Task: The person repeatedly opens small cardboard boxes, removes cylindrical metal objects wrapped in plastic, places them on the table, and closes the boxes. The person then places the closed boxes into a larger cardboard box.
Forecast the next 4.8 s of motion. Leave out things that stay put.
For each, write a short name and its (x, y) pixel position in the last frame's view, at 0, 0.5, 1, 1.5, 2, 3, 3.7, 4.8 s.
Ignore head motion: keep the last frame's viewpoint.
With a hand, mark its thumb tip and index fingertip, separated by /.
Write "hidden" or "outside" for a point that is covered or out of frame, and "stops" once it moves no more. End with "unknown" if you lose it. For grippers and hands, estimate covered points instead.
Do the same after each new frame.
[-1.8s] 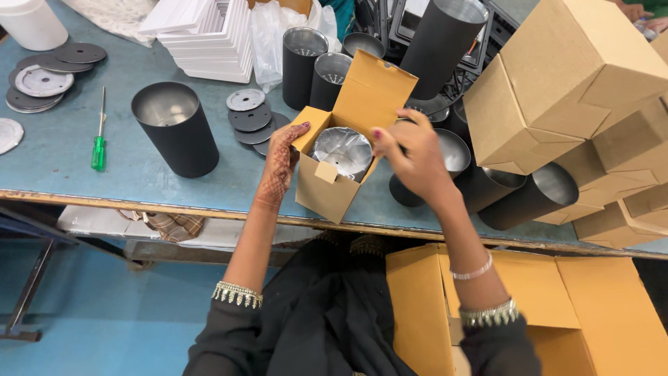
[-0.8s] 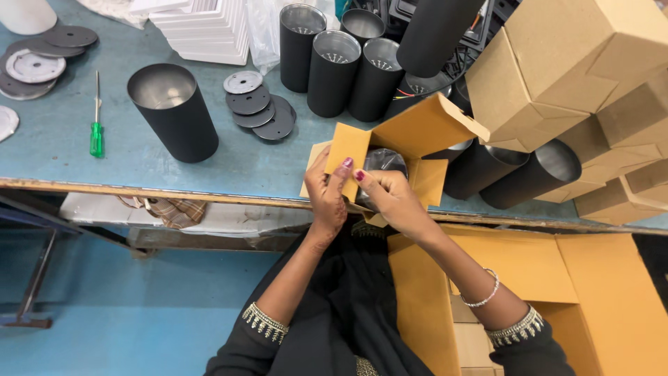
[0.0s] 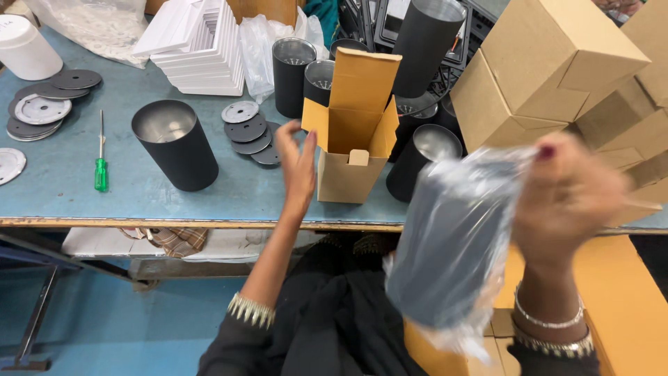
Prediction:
black metal cylinder: (451, 251) (342, 239) (297, 254) (282, 240) (251, 190) (199, 126) stops
clear plastic bag: (459, 240) (350, 232) (304, 247) (279, 246) (154, 273) (143, 264) (348, 123) (355, 140)
left hand: (312, 136)/(301, 127) (291, 239)/(344, 233) (246, 230)/(279, 218) (238, 242)/(255, 236) (69, 294)/(93, 298) (84, 269)/(101, 264) (335, 149)/(297, 119) (357, 168)/(349, 141)
right hand: (548, 150)/(533, 167) (373, 238)/(401, 245) (343, 273)/(332, 254) (281, 268)/(287, 258) (253, 206)/(260, 194) (184, 264)/(149, 208) (341, 143)/(348, 135) (364, 141)/(384, 104)

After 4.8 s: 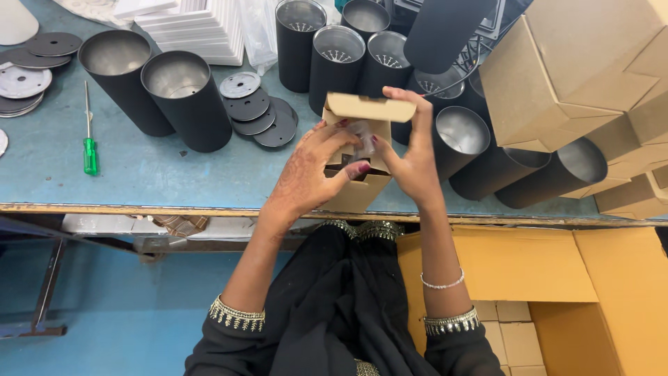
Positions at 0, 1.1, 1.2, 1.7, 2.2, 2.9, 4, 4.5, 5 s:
small cardboard box: (357, 157) (354, 157) (353, 158) (359, 157) (364, 162) (590, 357) hidden (482, 261) hidden
small cardboard box: (600, 47) (600, 47) (600, 47) (600, 47) hidden hidden hidden hidden (595, 96)
left hand: (363, 171)/(354, 139) (358, 183)/(344, 169) (357, 183)/(343, 169) (364, 173)/(345, 166) (361, 189)/(352, 189) (435, 283)/(442, 277) (439, 305)/(443, 298) (417, 283)/(419, 277) (399, 269)/(403, 259)
right hand: (371, 140)/(395, 97) (379, 173)/(358, 161) (379, 174)/(358, 163) (380, 170)/(362, 160) (365, 202)/(380, 165) (571, 342)/(622, 349) (492, 268)/(519, 266) (508, 289)/(510, 282) (563, 82)/(660, 59)

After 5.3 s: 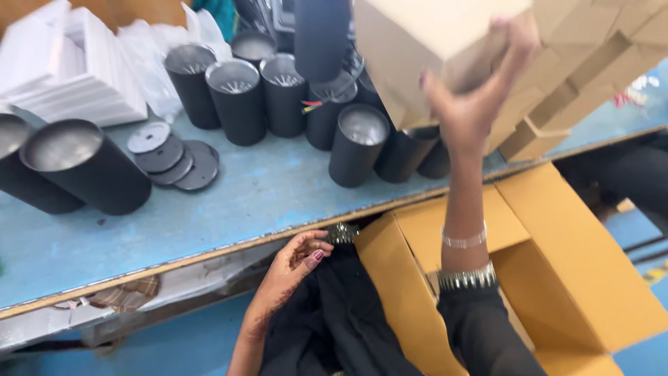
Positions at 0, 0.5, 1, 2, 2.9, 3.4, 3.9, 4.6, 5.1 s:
small cardboard box: (444, 47) (243, 175) (259, 184) (258, 177) (261, 184) (257, 183) (258, 190) (256, 190) (287, 191)
black metal cylinder: hidden hidden hidden hidden hidden hidden hidden (258, 176) (301, 173)
left hand: (322, 253)/(327, 232) (247, 208)/(212, 176) (269, 224)/(212, 159) (213, 157)/(229, 141) (267, 194)/(245, 135) (222, 105)/(227, 108) (265, 179)/(246, 114) (275, 227)/(208, 198) (309, 223)/(267, 206)
right hand: (426, 78)/(497, 32) (309, 240)/(312, 188) (282, 137)/(264, 132) (295, 174)/(287, 152) (280, 218)/(280, 211) (286, 218)/(285, 211) (280, 183)/(282, 157) (297, 137)/(295, 119) (284, 192)/(284, 190)

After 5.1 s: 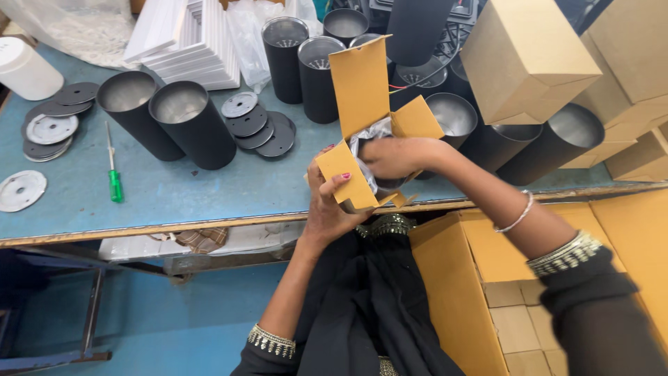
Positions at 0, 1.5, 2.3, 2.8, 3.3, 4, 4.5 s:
small cardboard box: (371, 167) (377, 174) (317, 161) (318, 164) (276, 144) (303, 153) (291, 153)
black metal cylinder: (378, 157) (396, 156) (370, 74) (391, 69) (384, 93) (357, 111) (357, 111)
clear plastic bag: (367, 138) (367, 138) (367, 138) (328, 151) (255, 140) (310, 143) (288, 130)
left hand: (375, 206)/(345, 178) (385, 205)/(368, 177) (277, 194)/(220, 165) (321, 168)/(297, 148) (265, 175)/(247, 162) (296, 150)/(296, 158) (277, 148)/(207, 127)
right hand: (359, 170)/(358, 169) (392, 195)/(404, 190) (369, 72)/(374, 76) (398, 82)/(412, 72) (373, 88)/(382, 79) (348, 111)/(345, 83) (309, 136)/(321, 95)

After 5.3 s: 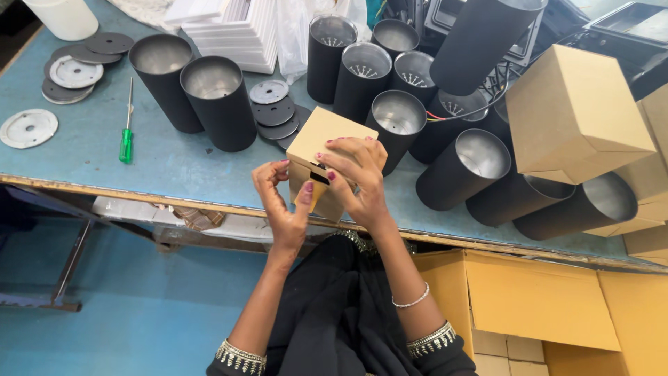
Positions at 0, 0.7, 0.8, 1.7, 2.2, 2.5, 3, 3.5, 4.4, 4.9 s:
small cardboard box: (326, 157) (329, 154) (330, 151) (335, 151) (332, 151) (333, 151) (324, 154) (318, 172) (353, 239) (507, 308)
left hand: (310, 184)/(287, 164) (319, 177)/(303, 171) (319, 176)/(297, 163) (332, 192)/(312, 157) (336, 182)/(311, 159) (338, 176)/(309, 158) (326, 177)/(306, 160) (319, 173)/(314, 162) (289, 177)/(288, 177) (289, 173)/(287, 175)
right hand: (330, 173)/(322, 157) (346, 171)/(325, 159) (346, 169)/(325, 158) (346, 168)/(328, 159) (344, 169)/(327, 160) (343, 168)/(326, 159) (339, 167)/(322, 157) (330, 174)/(335, 156) (357, 219)/(396, 201) unknown

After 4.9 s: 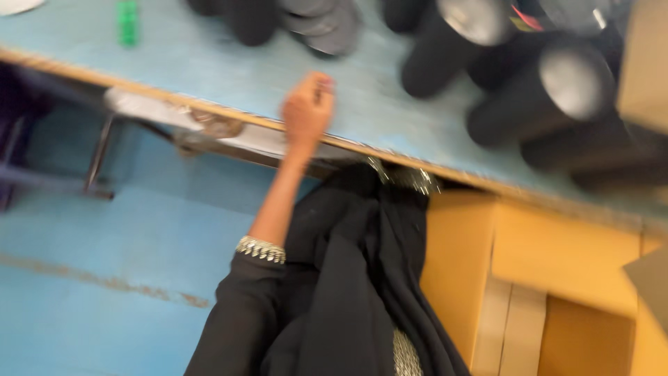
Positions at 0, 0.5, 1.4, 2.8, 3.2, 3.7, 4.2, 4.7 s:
small cardboard box: (545, 269) (639, 341) outside hidden hidden hidden hidden hidden
small cardboard box: (647, 68) (647, 68) (647, 68) (647, 68) (647, 68) outside (661, 112) (456, 98)
left hand: (329, 83)/(326, 85) (343, 68)/(346, 70) (341, 63)/(345, 66) (348, 57)/(346, 58) (352, 60)/(348, 61) (354, 64)/(351, 65) (353, 65)/(359, 69) (458, 128)/(442, 55)

